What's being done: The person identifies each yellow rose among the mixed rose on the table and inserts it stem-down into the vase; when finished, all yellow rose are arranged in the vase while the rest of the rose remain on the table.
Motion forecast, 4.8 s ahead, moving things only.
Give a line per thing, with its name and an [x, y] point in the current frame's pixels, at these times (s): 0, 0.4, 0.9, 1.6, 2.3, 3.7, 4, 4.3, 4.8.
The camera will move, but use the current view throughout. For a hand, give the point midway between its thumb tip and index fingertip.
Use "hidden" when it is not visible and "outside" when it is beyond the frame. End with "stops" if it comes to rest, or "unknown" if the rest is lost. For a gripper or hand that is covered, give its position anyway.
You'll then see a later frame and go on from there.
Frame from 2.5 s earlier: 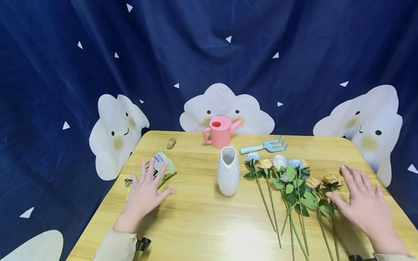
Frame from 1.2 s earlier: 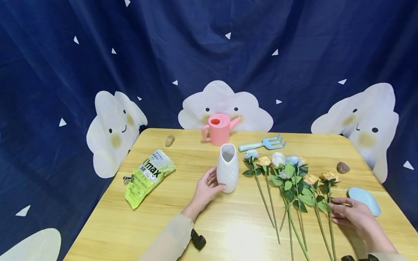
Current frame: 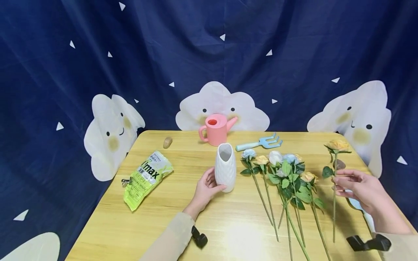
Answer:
yellow rose: [335, 175] [304, 155] [270, 124] [239, 88] [218, 124] [219, 147] stops
right hand: [336, 176] [304, 157] [269, 125] [237, 95] [220, 135] [273, 149] [290, 160] [302, 172] [319, 199]

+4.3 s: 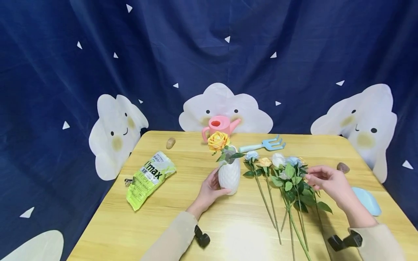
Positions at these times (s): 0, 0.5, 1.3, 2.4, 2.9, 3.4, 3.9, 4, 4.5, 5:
yellow rose: [317, 207] [317, 207] [315, 208] [329, 203] [319, 179] [288, 150] [259, 120] [254, 113] [237, 92] [229, 117]
right hand: [306, 175] [322, 202] [318, 218] [330, 208] [318, 180] [286, 152] [257, 121] [253, 115] [236, 97] [228, 123]

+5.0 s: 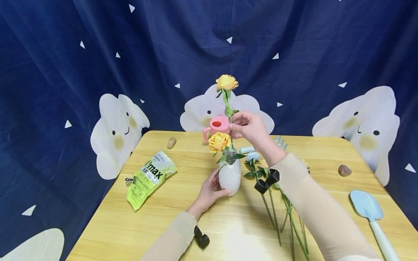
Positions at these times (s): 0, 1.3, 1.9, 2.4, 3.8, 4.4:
yellow rose: [230, 117] [222, 128] stops
yellow rose: [270, 194] [270, 194] [270, 194] [270, 190] [273, 181] [276, 154]
right hand: [229, 124] [262, 153] [277, 181] [272, 194] [274, 187] [275, 158]

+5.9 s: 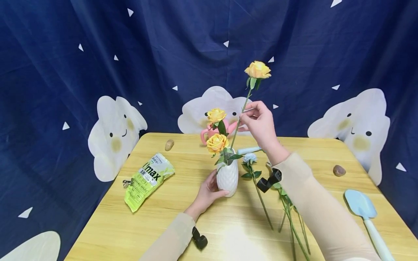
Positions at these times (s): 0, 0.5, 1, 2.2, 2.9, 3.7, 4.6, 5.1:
yellow rose: [246, 102] [237, 120] [236, 129] [236, 142] stops
light blue rose: [292, 172] [292, 172] [292, 172] [292, 172] [292, 172] [298, 192] [312, 189] [325, 196]
right hand: [242, 112] [234, 130] [232, 143] [273, 159] [306, 179] [301, 197] [314, 199] [325, 202]

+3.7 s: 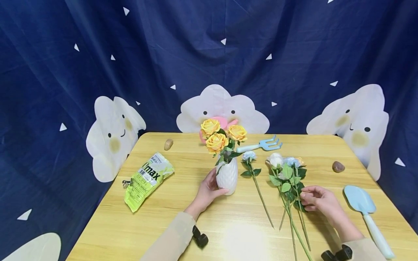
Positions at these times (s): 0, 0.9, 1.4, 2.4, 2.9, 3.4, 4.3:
light blue rose: [297, 190] [311, 186] [324, 193] stops
small white rose: [288, 202] [288, 202] [288, 202] [289, 202] [289, 200] [324, 195] [324, 198]
right hand: [301, 194] [314, 196] [325, 198] [291, 208] [292, 206] [324, 199] [326, 194]

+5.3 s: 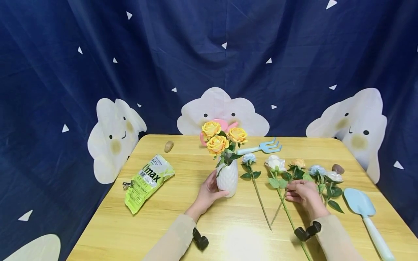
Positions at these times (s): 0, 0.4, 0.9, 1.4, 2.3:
yellow rose: [292, 182] [292, 170] [279, 143] [278, 121] [248, 135]
right hand: [288, 186] [291, 171] [278, 146] [273, 127] [240, 148]

